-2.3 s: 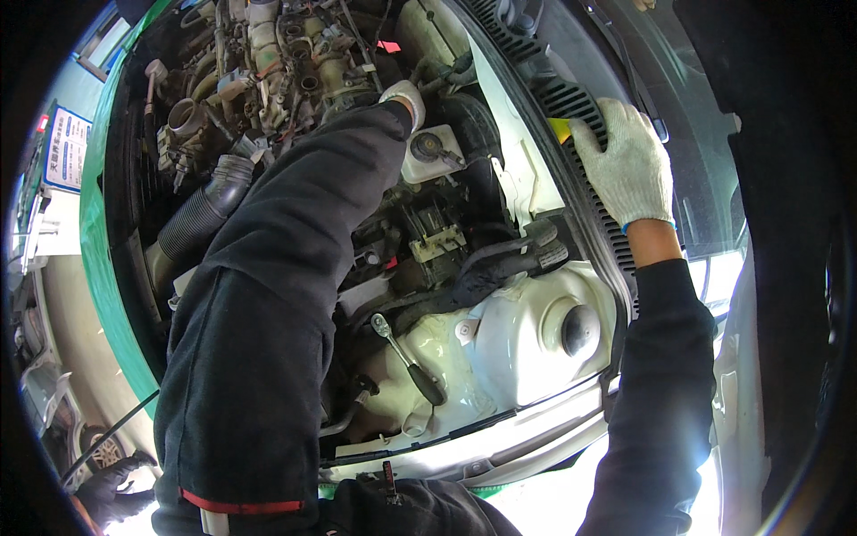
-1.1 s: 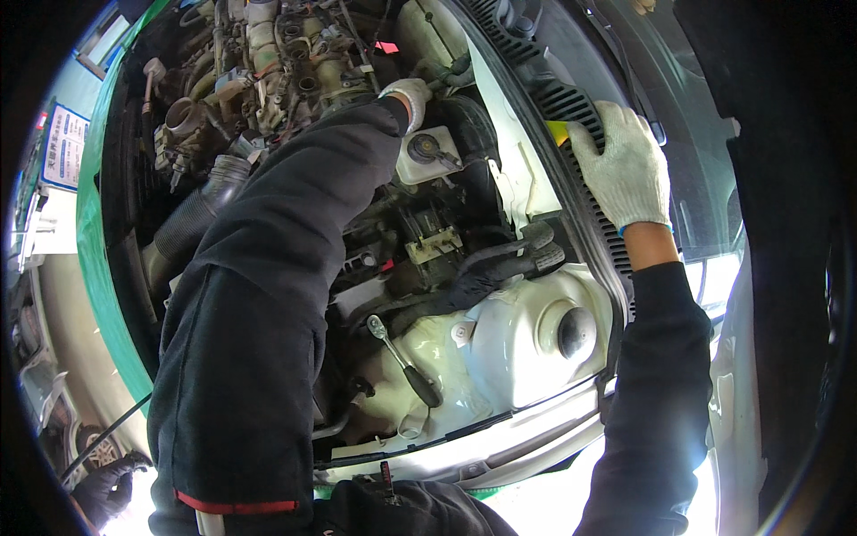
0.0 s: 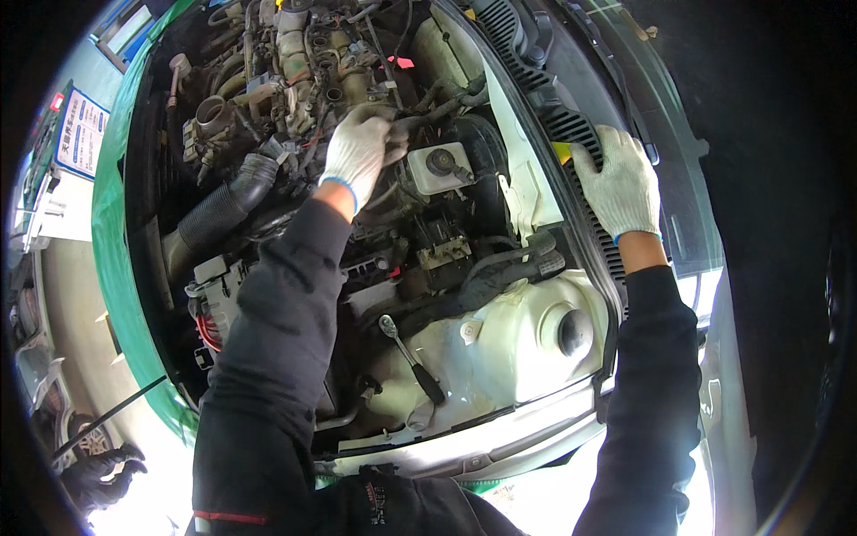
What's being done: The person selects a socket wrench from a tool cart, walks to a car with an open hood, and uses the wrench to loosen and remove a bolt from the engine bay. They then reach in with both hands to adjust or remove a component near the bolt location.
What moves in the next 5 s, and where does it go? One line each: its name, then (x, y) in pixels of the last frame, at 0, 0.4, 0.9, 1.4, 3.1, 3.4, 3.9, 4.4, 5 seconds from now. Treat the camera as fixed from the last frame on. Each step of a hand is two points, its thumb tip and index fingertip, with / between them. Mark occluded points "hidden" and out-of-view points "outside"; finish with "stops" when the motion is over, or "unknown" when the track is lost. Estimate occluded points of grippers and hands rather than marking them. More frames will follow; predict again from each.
ratchet wrench with black grip: (411, 359) (411, 359) (411, 359) (411, 359) (424, 349) (425, 375) (508, 475) (606, 224) hidden
small chrome socket: hidden hidden hidden hidden hidden (379, 325) (459, 414) (411, 503) outside
left hand: (385, 123)/(397, 115) (339, 132)/(346, 132) (349, 133)/(356, 126) (360, 142)/(363, 139) (359, 134)/(355, 136) (377, 149)/(373, 140) (451, 422)/(448, 404) (404, 512)/(416, 496) outside/(444, 533)
right hand: (579, 148)/(598, 132) (581, 148)/(600, 129) (482, 133)/(487, 106) (391, 330)/(409, 316) (385, 322)/(395, 305) (424, 305)/(401, 338) (541, 395)/(504, 424) (594, 201)/(592, 178) (607, 305)/(620, 289)

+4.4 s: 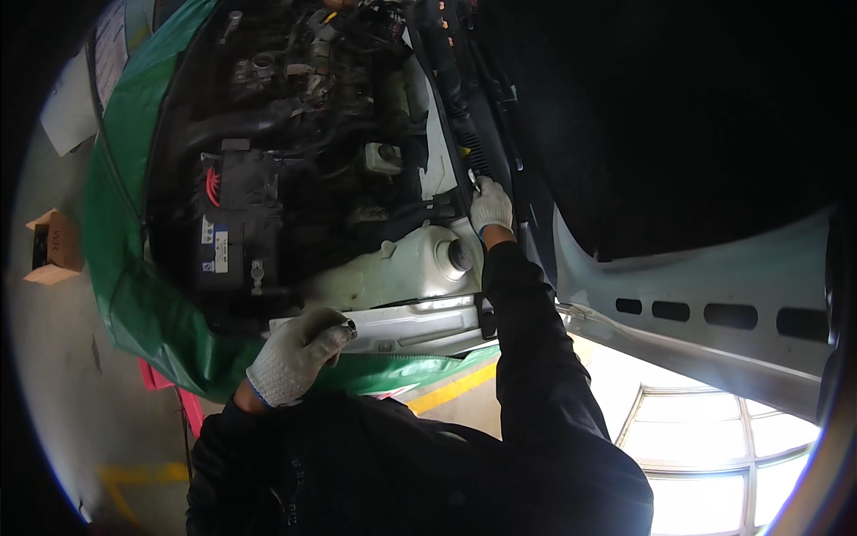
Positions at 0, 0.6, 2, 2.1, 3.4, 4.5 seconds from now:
small chrome socket: (348, 328) (371, 366) (353, 324) (358, 298) (339, 129) (338, 133)
long socket driver: hidden hidden (374, 328) (375, 305) (339, 151) (341, 163)
left hand: (345, 327)/(349, 332) (367, 372)/(375, 368) (347, 322)/(350, 317) (353, 289)/(355, 291) (345, 141)/(346, 151) (344, 147)/(348, 156)
right hand: (478, 189)/(479, 178) (485, 265)/(495, 263) (378, 338)/(374, 321) (374, 314)/(372, 301) (344, 150)/(327, 150) (348, 163)/(342, 159)

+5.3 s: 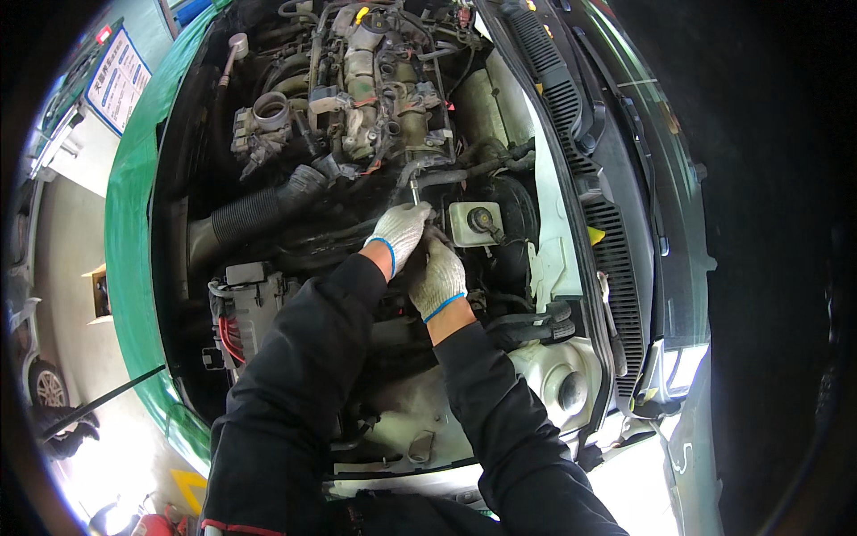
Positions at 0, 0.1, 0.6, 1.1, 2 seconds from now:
left hand: (425, 208)/(432, 217) (426, 207)/(433, 217) (425, 210)/(433, 219) (407, 199)/(396, 205) (396, 171)/(389, 174)
right hand: (439, 228)/(425, 221) (440, 228)/(427, 221) (426, 228)/(418, 220) (429, 227)/(425, 220) (418, 228)/(416, 229)

